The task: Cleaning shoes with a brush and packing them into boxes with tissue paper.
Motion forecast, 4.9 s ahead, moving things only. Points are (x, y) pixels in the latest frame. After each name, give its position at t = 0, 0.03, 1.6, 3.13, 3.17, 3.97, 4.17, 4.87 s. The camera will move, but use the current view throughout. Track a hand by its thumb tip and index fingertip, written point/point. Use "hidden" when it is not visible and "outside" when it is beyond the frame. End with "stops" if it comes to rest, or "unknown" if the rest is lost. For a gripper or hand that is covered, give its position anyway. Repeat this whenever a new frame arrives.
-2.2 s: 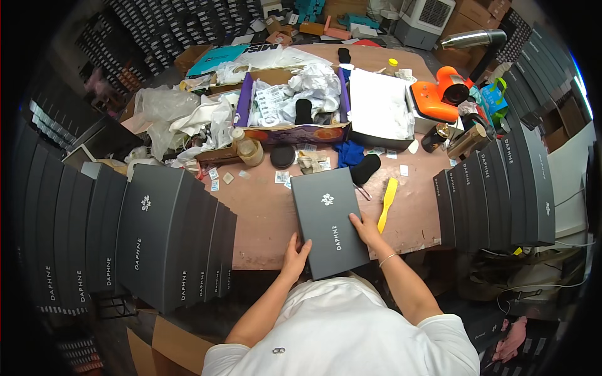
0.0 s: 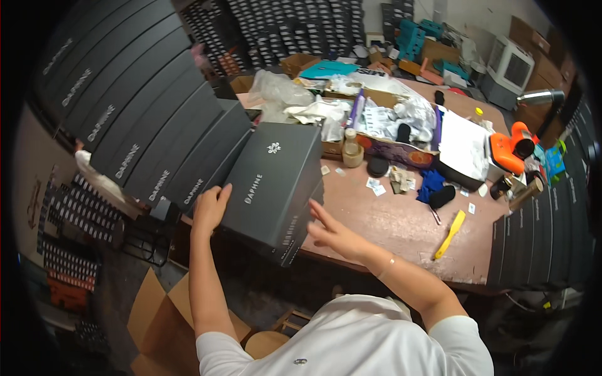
grey shoebox base: (280, 196) (287, 195) (402, 224) stops
grey Daphne shoebox lid: (267, 180) (278, 179) (341, 218) stops
leopard-print high-heeled shoe: hidden hidden (385, 237) (395, 237) (400, 236) (350, 232) (341, 236) (345, 246)
white tissue shoe bag: hidden hidden (386, 238) (374, 241) (374, 237) (336, 203) stops
crumpled white paper wad: hidden hidden hidden hidden hidden (347, 216) (340, 223) (344, 231)
left hand: (233, 189)/(223, 196) (245, 189)/(234, 200) (363, 233)/(354, 213) (348, 226)/(353, 225) (347, 217)/(353, 217) (351, 229)/(360, 232) (340, 237)/(346, 238) (344, 246)/(345, 246)
right hand: (315, 234)/(318, 207) (310, 217)/(320, 194) (386, 260)/(390, 257) (420, 244)/(414, 242) (424, 243)/(417, 241) (383, 226)/(381, 205) (383, 187)/(376, 169) (372, 192)/(371, 192)

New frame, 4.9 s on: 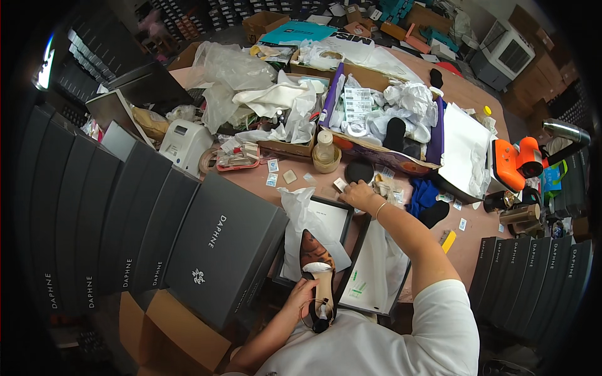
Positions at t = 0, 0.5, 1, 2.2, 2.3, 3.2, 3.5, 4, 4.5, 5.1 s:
leopard-print high-heeled shoe: (319, 277) (317, 283) (322, 286) (369, 282) (361, 275) (365, 282) (355, 294) (348, 294) (359, 294) (356, 283)
crumpled white paper wad: (317, 268) (315, 272) (318, 275) (372, 270) (399, 272) (384, 263) stops
white toe insert: hidden hidden hidden hidden (357, 261) (376, 252) (383, 248) (383, 248) (378, 271) (356, 285)
small white sachet: (340, 185) (347, 189) (350, 191) hidden hidden (386, 290) stops
left hand: (317, 279)/(318, 276) (316, 284)/(315, 280) (318, 286)/(319, 281) (359, 286)/(364, 275) (357, 282)/(366, 277) (335, 260)/(357, 265) (334, 238)/(345, 236) (330, 235)/(337, 234) (348, 254)/(359, 248) (334, 260)/(351, 264)
right hand: (350, 200)/(348, 198) (358, 202)/(358, 200) (359, 200)/(358, 199) (375, 279)/(381, 269) (391, 280)/(401, 268) (340, 276)/(347, 266) (331, 277)/(335, 262) (320, 277)/(325, 261) (365, 272)/(369, 266) (355, 300)/(358, 294)

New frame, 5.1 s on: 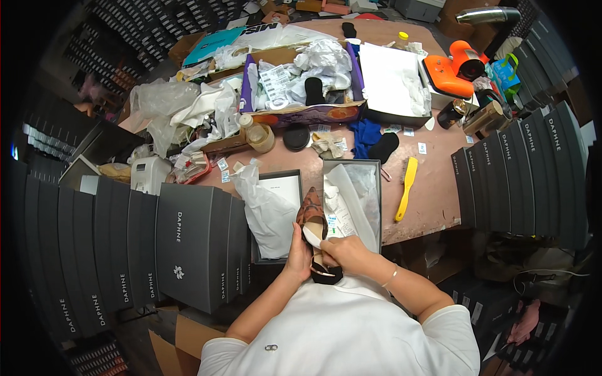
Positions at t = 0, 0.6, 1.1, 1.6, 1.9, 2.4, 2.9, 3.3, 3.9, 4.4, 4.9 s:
leopard-print high-heeled shoe: (316, 235) (305, 232) (288, 219) (277, 216) stops
leopard-print high-heeled shoe: hidden hidden hidden hidden hidden (373, 186) (330, 196) (325, 203) (396, 181) (331, 228) (319, 232)
white tissue shoe bag: (366, 193) (366, 193) (366, 193) (366, 193) (365, 185) (372, 180) (324, 187) (310, 226) (355, 201) stops
crumpled white paper wad: (334, 204) (334, 204) (331, 199) (334, 213) (345, 226) hidden hidden hidden hidden hidden hidden
crumpled white paper wad: hidden hidden hidden hidden hidden hidden hidden hidden (386, 168) (327, 216) hidden
white toe insert: (313, 236) (301, 230) (286, 212) hidden hidden hidden hidden hidden hidden hidden hidden
left hand: (290, 221)/(314, 221) (285, 223)/(307, 221) (286, 220)/(285, 217) (326, 216)/(332, 209) (339, 229)/(339, 219) (353, 224)/(353, 207) (312, 214)/(335, 216) (295, 233)/(302, 217) (357, 233)/(358, 220) (323, 227)/(331, 220) (316, 240)/(321, 231)
right hand: (327, 253)/(328, 246) (315, 252)/(315, 244) (333, 207)/(334, 196) (339, 218)/(333, 209) (367, 193)/(369, 178) (379, 166)/(382, 146) (359, 197)/(359, 197) (366, 219)/(361, 182) (414, 199)/(422, 188) (340, 222)/(335, 206) (319, 224)/(317, 217)

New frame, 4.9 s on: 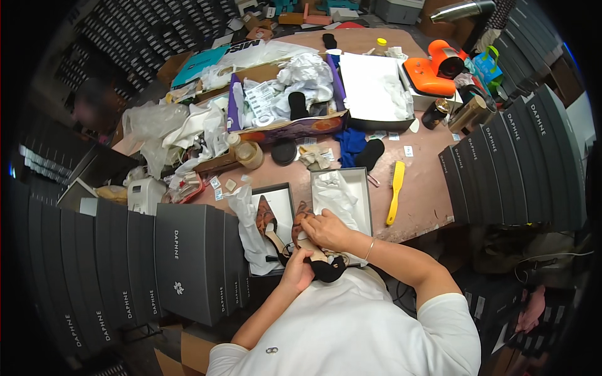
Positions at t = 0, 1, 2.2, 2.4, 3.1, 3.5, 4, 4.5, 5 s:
leopard-print high-heeled shoe: (313, 243) (321, 234) (305, 253) (302, 249) (316, 229) (321, 227) (310, 237) stops
white toe insert: hidden (358, 187) (358, 187) (358, 187) (355, 176) (327, 225) (311, 236) (303, 238) (304, 234)
left hand: (311, 250)/(316, 241) (290, 231)/(306, 221) (283, 215)/(287, 204) (283, 215)/(285, 204) (297, 223)/(318, 220) (295, 224)/(316, 215) (323, 243)/(313, 230) (312, 243)/(313, 238) (312, 244)/(309, 235)
right hand: (313, 234)/(310, 228) (297, 233)/(306, 225) (281, 268)/(286, 246) (278, 249)/(285, 247) (357, 184)/(358, 184) (340, 218)/(337, 208) (327, 230)/(329, 227) (336, 184)/(335, 180) (358, 176)/(354, 173)

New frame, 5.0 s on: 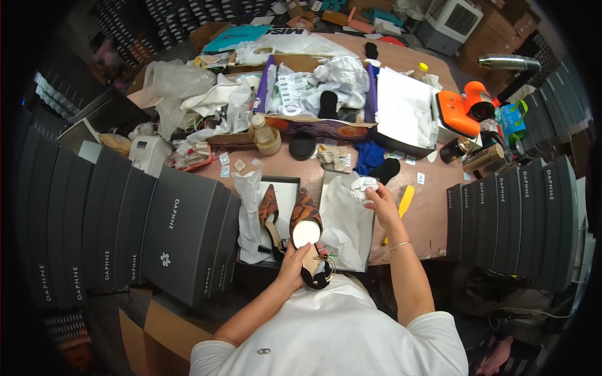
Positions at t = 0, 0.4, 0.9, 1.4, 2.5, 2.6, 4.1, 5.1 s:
leopard-print high-heeled shoe: (271, 222) (271, 222) (271, 222) (271, 222) (298, 238) (307, 240) (435, 234) (428, 236)
leopard-print high-heeled shoe: (309, 240) (327, 238) (336, 242) (370, 247) (412, 229) (412, 229) (421, 219) (403, 242)
crumpled white paper wad: hidden hidden hidden hidden (328, 223) (312, 227) (431, 232) hidden
crumpled white paper wad: (363, 189) (372, 216) (341, 222) (374, 231) hidden hidden hidden hidden
white toe insert: (306, 234) (326, 231) hidden hidden hidden hidden hidden hidden
left hand: (309, 244)/(307, 235) (324, 229)/(329, 229) (332, 243)/(327, 223) (365, 255)/(357, 231) (287, 235)/(295, 228) (286, 225)/(308, 224) (399, 236)/(412, 232) (384, 226)/(396, 232)
right hand: (367, 188)/(364, 184) (374, 219)/(373, 207) (337, 237)/(340, 222) (364, 234)/(386, 204) (325, 234)/(328, 218) (312, 236)/(313, 217) (439, 249)/(441, 233) (420, 245)/(412, 240)

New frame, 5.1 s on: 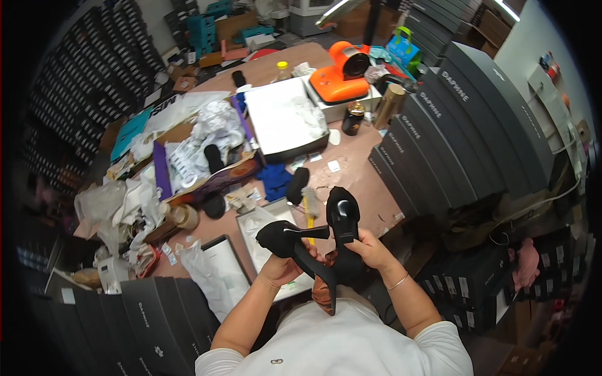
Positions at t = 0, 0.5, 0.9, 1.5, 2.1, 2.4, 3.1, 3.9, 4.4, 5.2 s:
leopard-print high-heeled shoe: (344, 230) (269, 275) (269, 271) (342, 211) (342, 211) (342, 211) (342, 211) (342, 211) (342, 211) hidden
leopard-print high-heeled shoe: (303, 258) (238, 291) (243, 286) (244, 289) (247, 291) (293, 303) (360, 308) (348, 322) (357, 308) (353, 265)
white tissue shoe bag: (207, 280) (207, 280) (207, 280) (207, 280) (207, 280) (218, 282) (271, 251) (295, 298) (308, 296) (344, 265)
crumpled white paper wad: hidden hidden hidden hidden (236, 277) (275, 303) hidden hidden hidden hidden
left hand: (291, 247)/(309, 244) (234, 270)/(249, 265) (239, 265)/(256, 259) (246, 267)/(266, 251) (195, 270)/(178, 258) (187, 244)/(187, 249) (263, 266)/(247, 245) (291, 319)/(289, 315) (337, 315)/(334, 306) (411, 307)/(412, 306)
right hand: (346, 240)/(338, 239) (271, 252)/(256, 267) (271, 251)/(261, 264) (309, 206)/(309, 190) (288, 286)/(289, 270) (305, 293)/(300, 287) (365, 295)/(344, 285) (376, 293)/(351, 294) (388, 279)/(364, 286) (374, 278)/(360, 266)

